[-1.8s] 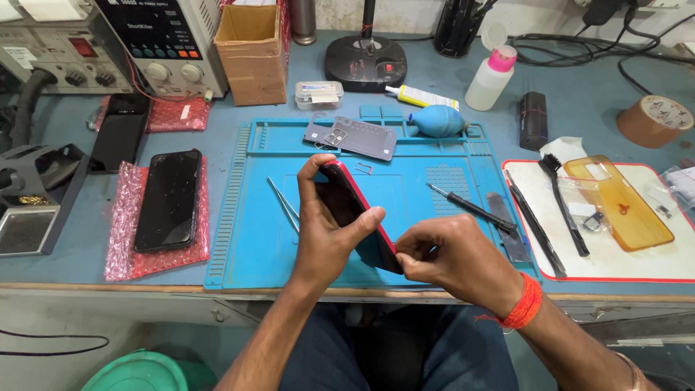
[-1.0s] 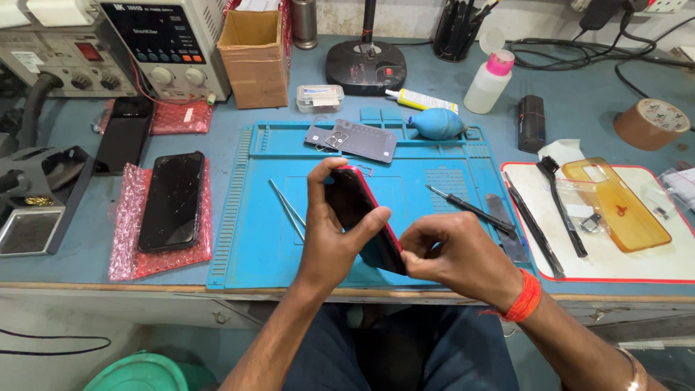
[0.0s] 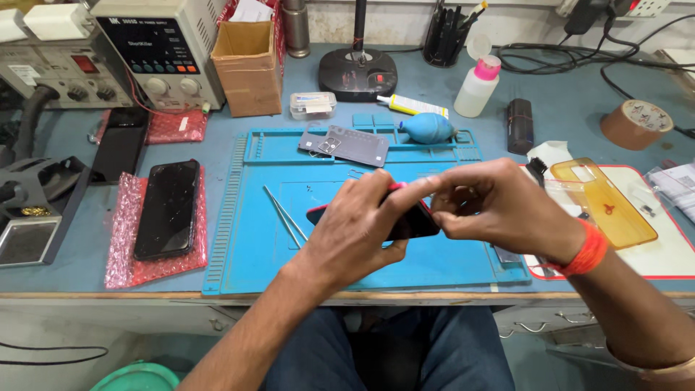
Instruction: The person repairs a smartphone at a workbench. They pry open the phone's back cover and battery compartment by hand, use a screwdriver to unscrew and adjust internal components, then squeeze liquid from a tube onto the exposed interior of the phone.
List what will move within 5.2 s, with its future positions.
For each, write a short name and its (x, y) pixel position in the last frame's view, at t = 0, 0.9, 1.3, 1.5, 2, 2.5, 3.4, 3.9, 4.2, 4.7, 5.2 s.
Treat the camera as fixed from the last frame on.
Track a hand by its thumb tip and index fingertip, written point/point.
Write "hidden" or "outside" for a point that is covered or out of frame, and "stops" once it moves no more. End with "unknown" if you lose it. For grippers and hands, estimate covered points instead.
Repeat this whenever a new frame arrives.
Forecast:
smartphone with exposed battery: (380, 217) (400, 242) (398, 245) (399, 244) (403, 242) (405, 245) (396, 273) (392, 257) (391, 255) (395, 254) (387, 258)
red phone housing frame: (382, 209) (401, 230) (398, 236) (399, 236) (404, 233) (407, 236) (397, 273) (394, 257) (392, 255) (396, 254) (388, 258)
left hand: (404, 244)/(432, 178) (378, 244)/(381, 219) (380, 251)/(383, 230) (381, 248)/(377, 217) (381, 247)/(372, 218) (386, 247)/(350, 178) (361, 290)/(380, 231) (372, 301)/(377, 228) (369, 296)/(377, 230) (361, 293)/(372, 233) (360, 297)/(373, 238)
right hand: (437, 221)/(422, 203) (467, 243)/(445, 229) (439, 245)/(416, 238) (413, 238)/(394, 233) (398, 233)/(381, 206) (367, 231)/(354, 224) (427, 306)/(397, 236) (428, 290)/(391, 224) (423, 288)/(394, 226) (427, 286)/(400, 226) (406, 285)/(397, 254)

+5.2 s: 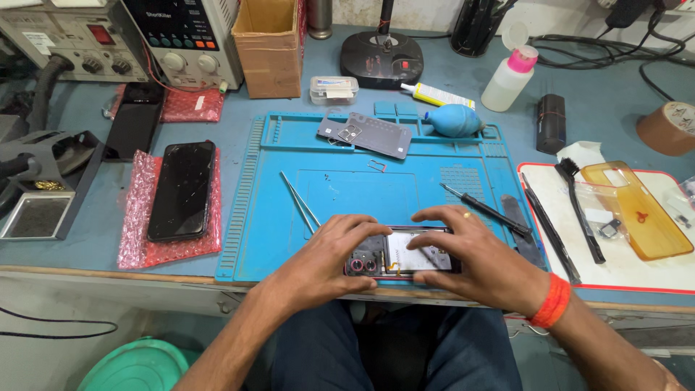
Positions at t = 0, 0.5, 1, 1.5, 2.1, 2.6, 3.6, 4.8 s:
smartphone with exposed battery: (402, 253) (393, 253) (392, 251) (392, 251) (386, 249) (411, 258) stops
red phone housing frame: (402, 253) (393, 253) (392, 251) (392, 250) (387, 249) (399, 240) (414, 246) (425, 266)
left hand: (371, 291)/(388, 231) (370, 292)/(377, 222) (370, 290)/(374, 217) (370, 289)/(373, 215) (370, 289)/(371, 214) (373, 267)/(376, 233) (372, 215)/(391, 219) (394, 235)/(396, 230)
right hand: (419, 282)/(411, 250) (399, 273)/(386, 266) (395, 272)/(389, 270) (396, 277)/(390, 273) (383, 274)/(388, 270) (415, 272)/(400, 227) (421, 224)/(414, 206) (421, 234)/(408, 231)

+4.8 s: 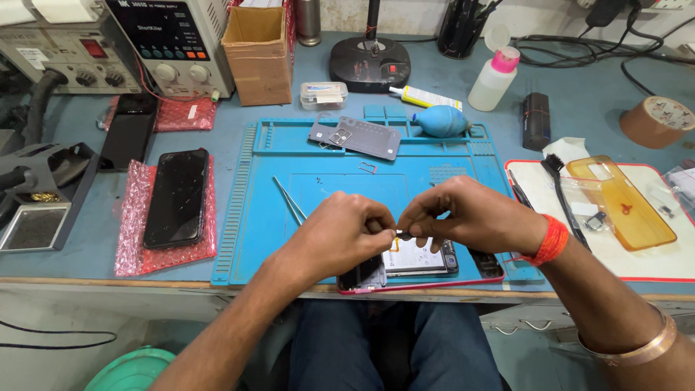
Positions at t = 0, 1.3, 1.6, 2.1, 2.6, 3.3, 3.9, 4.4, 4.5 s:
red phone housing frame: (418, 264) (412, 256) (411, 259) (409, 267) (409, 268) (413, 259) (410, 249) (406, 218) (404, 222)
left hand: (387, 235)/(389, 231) (390, 229)/(399, 223) (390, 230)/(396, 225) (391, 235)/(394, 235) (388, 235)/(396, 236) (386, 231)/(390, 224) (378, 218)/(387, 216) (375, 224)/(379, 211) (378, 226)/(386, 215)
right hand: (413, 233)/(401, 230) (416, 227)/(406, 226) (412, 229)/(404, 226) (410, 236)/(400, 234) (411, 238)/(400, 235) (419, 232)/(411, 227) (424, 225)/(415, 218) (431, 228)/(423, 217) (429, 233)/(419, 221)

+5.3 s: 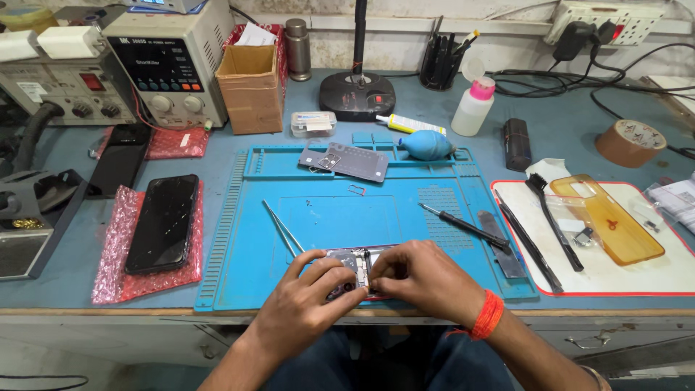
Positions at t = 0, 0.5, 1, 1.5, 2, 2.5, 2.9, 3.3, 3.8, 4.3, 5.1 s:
left hand: (347, 303)/(362, 287) (345, 315)/(363, 284) (350, 315)/(365, 284) (352, 314)/(368, 286) (358, 316)/(366, 291) (364, 305)/(361, 297) stops
right hand: (377, 283)/(379, 281) (379, 284)/(381, 283) (382, 291)/(381, 272) (380, 289)/(379, 267) (378, 285)/(372, 264) (373, 285)/(372, 264) (373, 286)/(373, 265) (372, 286)/(371, 264) (371, 283)/(367, 258) stops

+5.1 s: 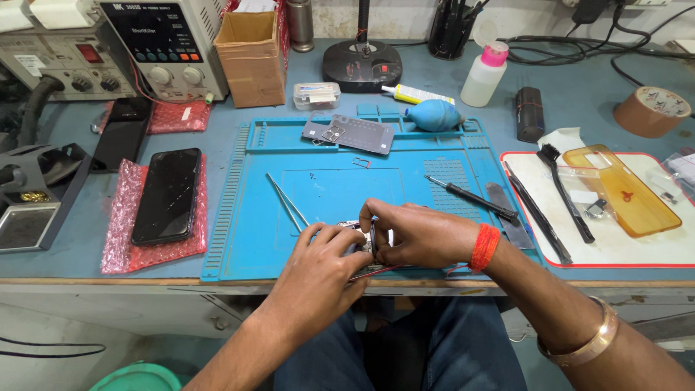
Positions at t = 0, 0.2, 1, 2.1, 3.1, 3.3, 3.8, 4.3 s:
smartphone with exposed battery: (372, 245) (373, 246) (374, 241) (389, 241) (392, 239) (394, 234) stops
red phone housing frame: (377, 248) (377, 248) (377, 244) (392, 243) (392, 239) (394, 234) stops
left hand: (367, 283)/(370, 259) (367, 284)/(370, 260) (361, 279)/(364, 270) (356, 286)/(371, 239) (346, 275)/(347, 248) (350, 264)/(350, 239) (346, 264)/(351, 238) (349, 264)/(360, 227)
right hand: (377, 257)/(369, 232) (378, 256)/(369, 232) (378, 264)/(369, 233) (423, 273)/(397, 201) (438, 263)/(429, 206) (439, 256)/(431, 202) (439, 264)/(433, 204) (448, 264)/(440, 204)

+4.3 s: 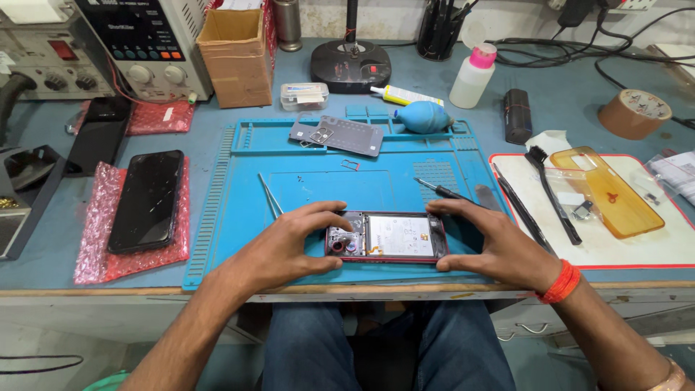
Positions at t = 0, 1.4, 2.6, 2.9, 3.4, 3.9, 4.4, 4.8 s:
smartphone with exposed battery: (387, 236) (391, 236) (390, 234) (389, 234) (387, 219) (397, 208) stops
red phone housing frame: (387, 236) (391, 236) (390, 234) (389, 234) (386, 217) (397, 203) stops
left hand: (338, 268)/(349, 230) (347, 268)/(341, 243) (358, 267)/(374, 246) (352, 265)/(368, 228) (362, 224)/(367, 197) (360, 205)/(352, 172) stops
right hand: (438, 266)/(430, 206) (439, 269)/(428, 226) (414, 265)/(413, 254) (418, 262)/(418, 250) (418, 222)/(426, 222) (453, 203)/(437, 195) (456, 213)/(431, 199) (447, 209)/(429, 200)

